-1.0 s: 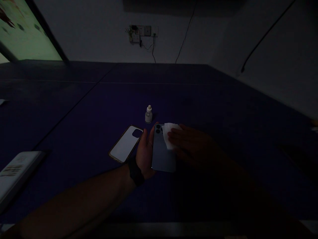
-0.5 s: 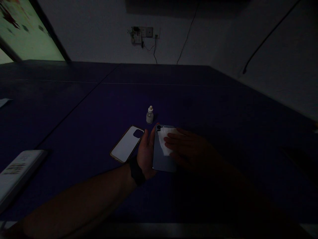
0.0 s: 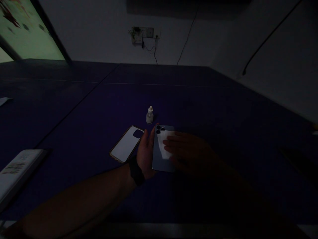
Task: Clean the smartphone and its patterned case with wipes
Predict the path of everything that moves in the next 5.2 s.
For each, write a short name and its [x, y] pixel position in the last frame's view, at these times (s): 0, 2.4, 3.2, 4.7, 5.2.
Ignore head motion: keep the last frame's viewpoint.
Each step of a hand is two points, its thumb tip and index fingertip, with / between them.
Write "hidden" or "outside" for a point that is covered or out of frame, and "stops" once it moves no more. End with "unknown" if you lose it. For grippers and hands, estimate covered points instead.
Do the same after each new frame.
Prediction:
white wipe: [166, 143] [162, 158] [167, 158] [171, 153] [166, 156]
right hand: [172, 155]/[165, 149] [166, 170]/[154, 165] [169, 176]/[158, 167] [170, 169]/[163, 165] [167, 180]/[158, 164]

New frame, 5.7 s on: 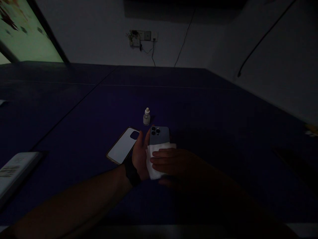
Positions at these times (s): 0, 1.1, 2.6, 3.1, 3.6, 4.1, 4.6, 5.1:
white wipe: [160, 159] [162, 154] [159, 151] [164, 146] [164, 144] [160, 144] [163, 141] [163, 136]
left hand: [143, 131]/[157, 128] [144, 130]/[159, 128] [145, 130]/[159, 128] [146, 130]/[161, 127] [147, 131]/[162, 128] [148, 132]/[165, 130] [146, 130]/[159, 126] [148, 130]/[162, 126]
right hand: [162, 182]/[153, 168] [161, 176]/[154, 161] [165, 180]/[154, 155] [167, 168]/[157, 151] [167, 165]/[157, 149] [162, 169]/[153, 148] [164, 160]/[156, 144] [168, 151]/[159, 138]

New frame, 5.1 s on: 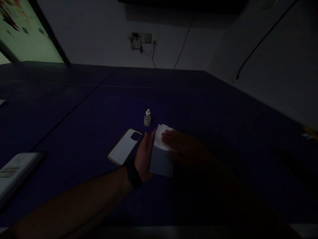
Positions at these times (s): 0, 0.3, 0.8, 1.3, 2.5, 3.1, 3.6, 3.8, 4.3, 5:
blue-gray smartphone: [162, 153] [161, 152] [163, 153] [161, 153] [164, 159] [164, 158] [162, 154] [163, 154] [161, 153] [161, 152]
white wipe: [164, 137] [164, 142] [166, 133] [165, 138] [164, 135] [164, 140] [160, 151] [161, 143] [160, 152] [160, 142]
left hand: [148, 131]/[163, 127] [147, 131]/[161, 127] [148, 131]/[163, 128] [148, 131]/[162, 128] [151, 133]/[171, 135] [151, 133]/[172, 136] [147, 133]/[165, 132] [146, 134]/[166, 133] [146, 134]/[165, 133] [145, 133]/[159, 130]
right hand: [168, 152]/[160, 140] [168, 155]/[160, 142] [168, 148]/[160, 136] [168, 152]/[159, 140] [164, 154]/[156, 137] [163, 156]/[156, 141] [159, 176]/[151, 153] [159, 171]/[153, 149] [157, 171]/[150, 151] [158, 167]/[152, 149]

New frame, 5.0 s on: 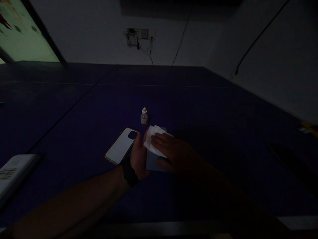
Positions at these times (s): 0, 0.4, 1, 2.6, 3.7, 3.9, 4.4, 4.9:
blue-gray smartphone: [158, 150] [157, 150] [157, 148] [157, 149] [159, 151] [163, 151] [167, 145] [158, 149]
white wipe: [156, 141] [159, 144] [158, 148] [183, 118] [161, 119] stops
left hand: [141, 132]/[156, 128] [141, 132]/[155, 128] [140, 131]/[155, 126] [142, 131]/[155, 128] [144, 131]/[158, 130] [147, 135]/[162, 129] unknown
right hand: [154, 166]/[148, 148] [154, 166]/[149, 151] [156, 168]/[148, 155] [187, 114]/[181, 113] [174, 127]/[168, 127] [156, 162]/[161, 146] [159, 152]/[170, 134] [152, 155]/[167, 131]

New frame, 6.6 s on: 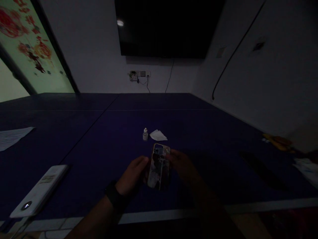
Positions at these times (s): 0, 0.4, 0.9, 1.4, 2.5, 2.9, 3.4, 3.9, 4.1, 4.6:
blue-gray smartphone: [161, 168] [161, 163] [160, 162] [159, 163] [158, 152] [157, 155] [154, 157] [155, 158] [155, 159] [152, 156]
patterned phone case with white interior: [158, 167] [160, 162] [159, 161] [159, 163] [157, 152] [157, 155] [154, 157] [155, 159] [155, 159] [152, 156]
right hand: [164, 154]/[162, 152] [159, 149]/[160, 149] [158, 151]/[160, 149] [155, 145]/[156, 144] [159, 144]/[161, 137] [159, 150]/[160, 142] [155, 149]/[155, 146] [156, 148]/[156, 147] [156, 148]/[157, 148] [155, 151]/[155, 149]

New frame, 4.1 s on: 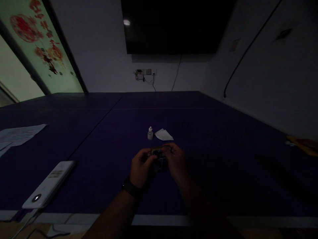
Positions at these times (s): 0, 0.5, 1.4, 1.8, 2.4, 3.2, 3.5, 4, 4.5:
blue-gray smartphone: [160, 159] [156, 156] [157, 161] [155, 156] [168, 151] [164, 156] [164, 157] [160, 154] [156, 157]
patterned phone case with white interior: [160, 160] [156, 157] [157, 161] [155, 157] [168, 151] [164, 156] [164, 157] [160, 155] [156, 158]
left hand: [156, 156]/[154, 153] [151, 155]/[148, 153] [148, 154]/[149, 153] [139, 147]/[140, 147] [161, 155]/[162, 147] [159, 158]/[160, 156] [159, 159]/[159, 158] [154, 156]/[150, 150] [158, 156]/[155, 157]
right hand: [161, 148]/[162, 148] [160, 152]/[160, 150] [154, 158]/[157, 156] [158, 157]/[162, 149] [164, 152]/[169, 146] [159, 156]/[162, 153] [157, 156]/[162, 155] [163, 149]/[162, 149] [157, 154]/[158, 156]

